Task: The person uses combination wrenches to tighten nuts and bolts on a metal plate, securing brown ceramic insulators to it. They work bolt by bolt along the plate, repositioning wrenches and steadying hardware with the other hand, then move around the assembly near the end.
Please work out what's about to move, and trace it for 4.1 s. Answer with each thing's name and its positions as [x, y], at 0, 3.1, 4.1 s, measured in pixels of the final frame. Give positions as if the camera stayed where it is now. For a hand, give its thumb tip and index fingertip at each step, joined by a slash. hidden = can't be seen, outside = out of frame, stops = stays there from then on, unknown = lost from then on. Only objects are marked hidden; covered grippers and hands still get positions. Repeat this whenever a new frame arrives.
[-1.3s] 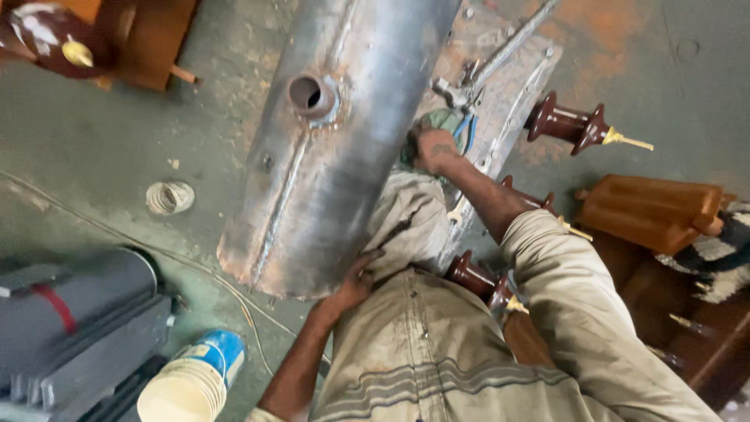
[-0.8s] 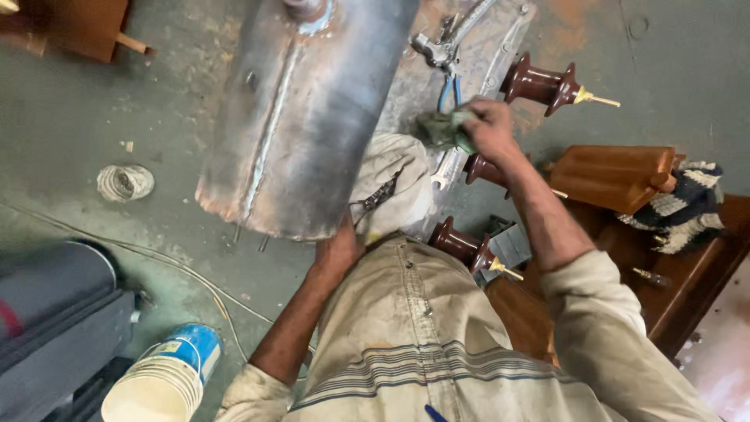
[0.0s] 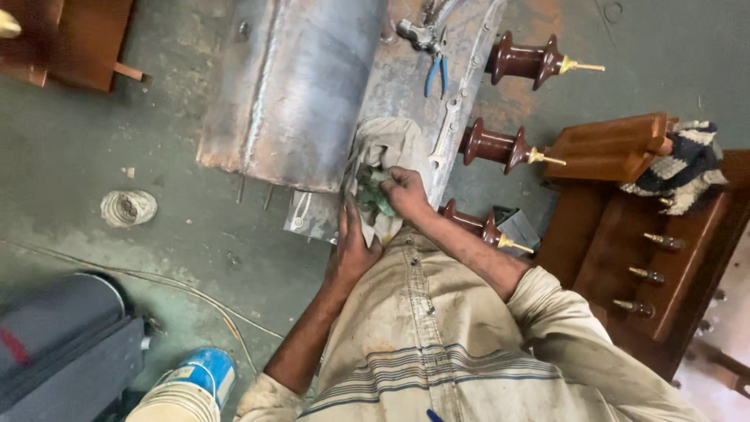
right hand: [382, 189]/[377, 187] [422, 218]/[427, 216] [422, 132]/[451, 114]

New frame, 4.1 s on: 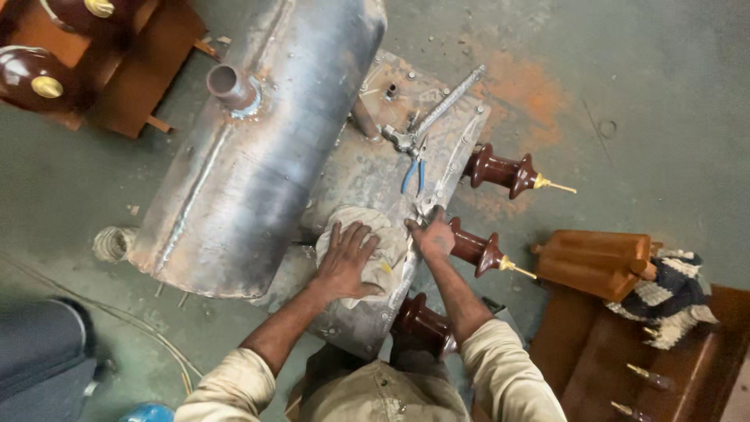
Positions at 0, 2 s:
beige cloth: [360, 249] [320, 324]
left hand: [377, 285]/[374, 243] [329, 336]/[318, 317]

